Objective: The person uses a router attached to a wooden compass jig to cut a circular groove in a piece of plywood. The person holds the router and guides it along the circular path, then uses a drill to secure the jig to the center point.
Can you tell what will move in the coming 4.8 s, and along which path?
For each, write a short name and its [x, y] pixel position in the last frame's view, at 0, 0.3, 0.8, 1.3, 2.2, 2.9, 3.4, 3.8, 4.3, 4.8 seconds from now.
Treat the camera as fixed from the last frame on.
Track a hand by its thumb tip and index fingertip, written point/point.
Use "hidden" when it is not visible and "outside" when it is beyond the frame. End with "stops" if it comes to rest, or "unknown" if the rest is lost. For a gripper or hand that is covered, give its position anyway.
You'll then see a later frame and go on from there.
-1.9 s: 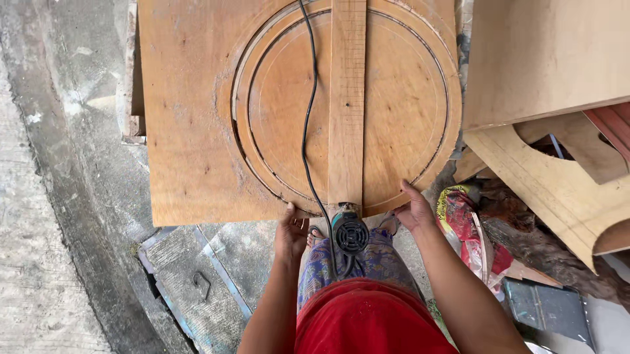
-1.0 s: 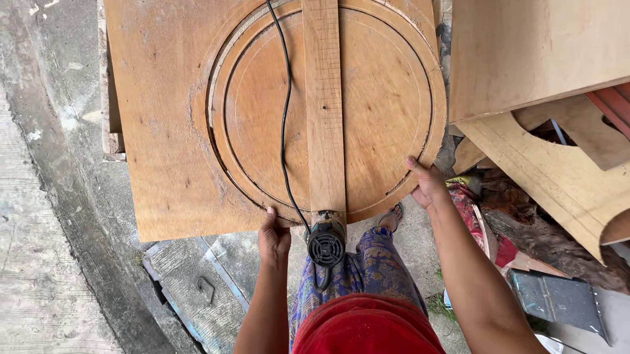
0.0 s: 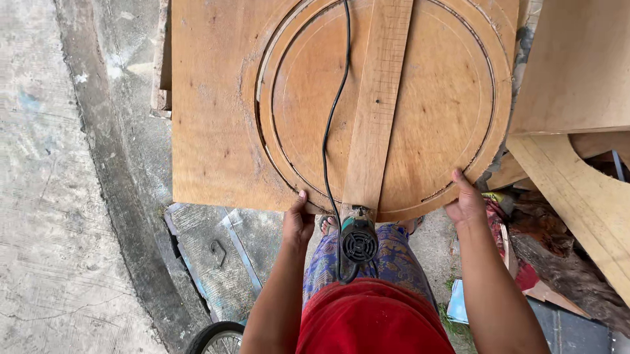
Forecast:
round grooved plywood disc: [384, 102] [384, 103] [383, 103] [381, 101] [380, 103] [373, 103] [385, 106] [412, 110] [422, 111] [427, 112]
router with wooden compass jig: [373, 129] [373, 129] [373, 129] [373, 129] [373, 129] [368, 122] [375, 129] [400, 136] [409, 140] [418, 142]
small dark screw: [378, 100] [378, 100] [378, 100] [378, 100] [378, 100] [371, 101] [381, 105] [408, 111] [414, 114] [424, 115]
left hand: [304, 191]/[305, 190] [305, 190]/[306, 189] [306, 191]/[307, 191] [306, 189]/[309, 192] [305, 190]/[308, 193] [299, 195]/[304, 195] [301, 197]/[305, 197] [326, 200]/[326, 202] [337, 204]/[338, 204] [353, 210]/[349, 207]
right hand: [449, 168]/[455, 161] [451, 163]/[459, 161] [452, 164]/[458, 161] [460, 144]/[466, 155] [505, 131]/[515, 134] [480, 70]/[510, 80] [492, 76]/[512, 87] [523, 89]/[527, 93] [534, 87]/[536, 88] [542, 86]/[544, 85]

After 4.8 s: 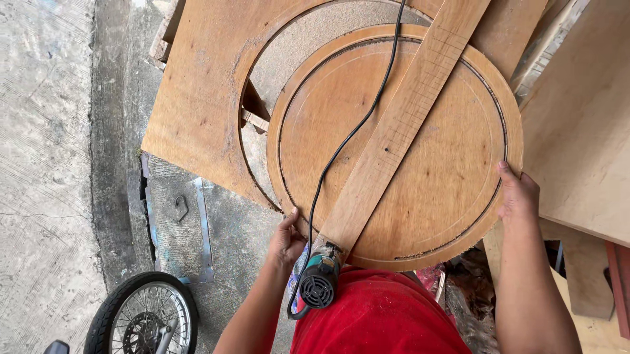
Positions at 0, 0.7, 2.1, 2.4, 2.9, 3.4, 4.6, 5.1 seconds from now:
round grooved plywood disc: [394, 148] [402, 97] outside outside outside outside stops
router with wooden compass jig: [374, 172] [386, 117] [385, 6] outside outside outside outside outside
small dark screw: [387, 149] [402, 92] outside outside outside outside outside outside
left hand: [299, 212]/[298, 208] [299, 160]/[302, 159] [307, 57]/[306, 58] [318, 31]/[316, 39] [308, 33]/[308, 40] [315, 114]/[310, 115] [471, 38]/[427, 32] [464, 53]/[426, 34]
right hand: [498, 162]/[502, 161] [522, 109]/[524, 114] outside [477, 34]/[496, 18] [464, 77]/[474, 53] [475, 86]/[484, 59] [452, 47]/[434, 24] outside

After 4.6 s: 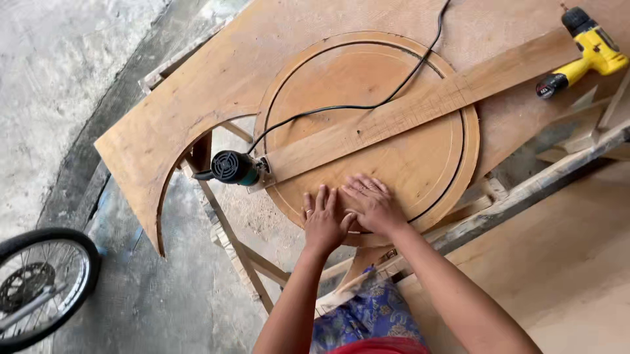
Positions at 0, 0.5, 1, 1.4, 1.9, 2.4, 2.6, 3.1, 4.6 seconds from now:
yellow cordless drill: [591, 54] [591, 54] [591, 54] [597, 46] outside [491, 87] [427, 103] [388, 96] [374, 102]
left hand: [357, 217]/[335, 191] [353, 223]/[334, 192] [301, 202]/[273, 209] [318, 186]/[287, 199] [327, 194]/[297, 205] [316, 205]/[295, 211] [292, 207]/[270, 214] [274, 180]/[241, 180] [273, 174]/[242, 175]
right hand: [348, 212]/[342, 188] [436, 151]/[431, 145] [527, 114]/[531, 109] [559, 69]/[590, 71] [617, 84]/[625, 81] [470, 102]/[463, 95] [413, 118]/[414, 113] [391, 114]/[401, 108] [381, 122]/[393, 99]

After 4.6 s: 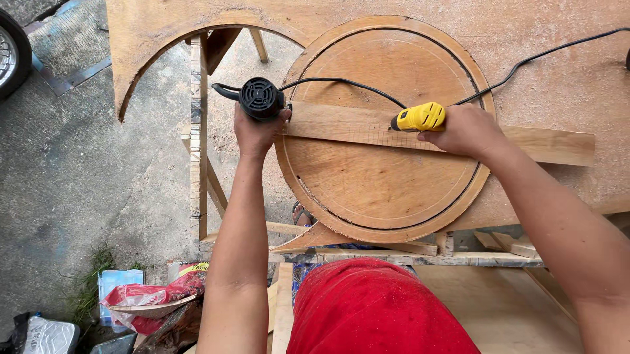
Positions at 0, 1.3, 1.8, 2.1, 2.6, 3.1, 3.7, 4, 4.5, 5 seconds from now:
router with wooden compass jig: [364, 127] [365, 126] [365, 126] [367, 126] [370, 124] [375, 124] [375, 125] [380, 126] [381, 130] [381, 132]
yellow cordless drill: [427, 119] [425, 113] [426, 114] [428, 112] [472, 135] [545, 195] [518, 188] [514, 193] stops
small dark screw: [388, 129] hidden hidden hidden [399, 124] [534, 121] [534, 121] [534, 121] [534, 121] hidden
left hand: [289, 115]/[259, 96] [289, 113]/[258, 98] [288, 114]/[257, 97] [288, 113]/[256, 96] [289, 111]/[255, 94] [290, 110]/[258, 91] [289, 108]/[257, 93] [292, 105]/[258, 89] [290, 100]/[259, 87] [289, 100]/[259, 87]
right hand: [418, 140]/[440, 126] [423, 140]/[440, 119] [422, 141]/[442, 121] [423, 138]/[442, 116] [451, 162]/[462, 139] [523, 202]/[546, 195] [501, 202]/[526, 195] [539, 159]/[545, 150] [526, 130]/[516, 126] [508, 120]/[512, 123]

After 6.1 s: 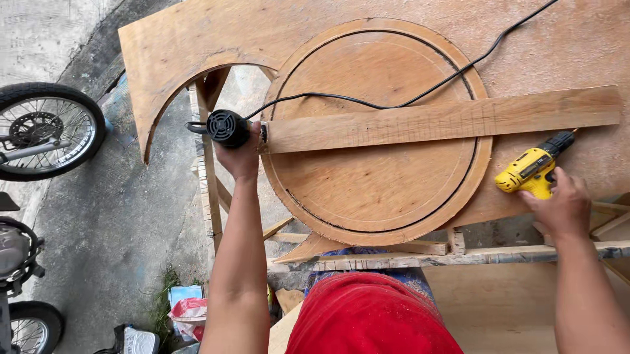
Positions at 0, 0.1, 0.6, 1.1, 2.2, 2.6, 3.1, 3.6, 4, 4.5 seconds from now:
router with wooden compass jig: [364, 129] [365, 126] [393, 127] [409, 115] [383, 111] [385, 113] [378, 114] [376, 116] [368, 118] [365, 117]
left hand: [258, 123]/[228, 124] [258, 122]/[223, 120] [290, 127]/[256, 128] [279, 87]/[252, 82] [270, 100]/[237, 95] [271, 108]/[236, 102] [272, 120]/[240, 120] [275, 120]/[243, 115] [274, 123]/[239, 111] [339, 147]/[337, 125]
right hand: [522, 194]/[556, 167] [522, 193]/[551, 168] [552, 168]/[545, 162] [420, 148]/[410, 142] [353, 132]/[345, 128] [373, 142]/[369, 118] [367, 139]/[368, 120] [375, 114]/[358, 116] [420, 119]/[405, 112] [446, 130]/[433, 123]

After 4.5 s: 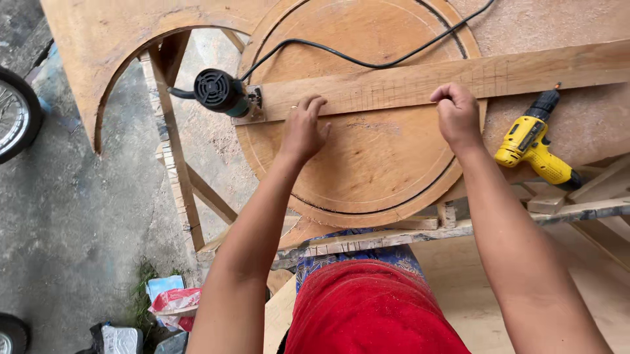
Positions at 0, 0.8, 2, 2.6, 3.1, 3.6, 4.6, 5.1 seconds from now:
router with wooden compass jig: [356, 92] [358, 92] [359, 99] [384, 94] [440, 89] [440, 116] [360, 116] [357, 113]
yellow cordless drill: [529, 144] [557, 142] outside outside outside outside hidden hidden
left hand: [328, 128]/[325, 102] [336, 121]/[329, 75] [332, 124]/[328, 86] [379, 127]/[376, 83] [522, 120]/[544, 70] [516, 150]/[543, 105] [336, 141]/[343, 92] [340, 134]/[348, 94]
right hand: [444, 105]/[431, 98] [549, 168]/[576, 149] [390, 112]/[385, 102] [581, 126]/[583, 120] outside outside [376, 115]/[371, 108] [364, 109]/[360, 107]

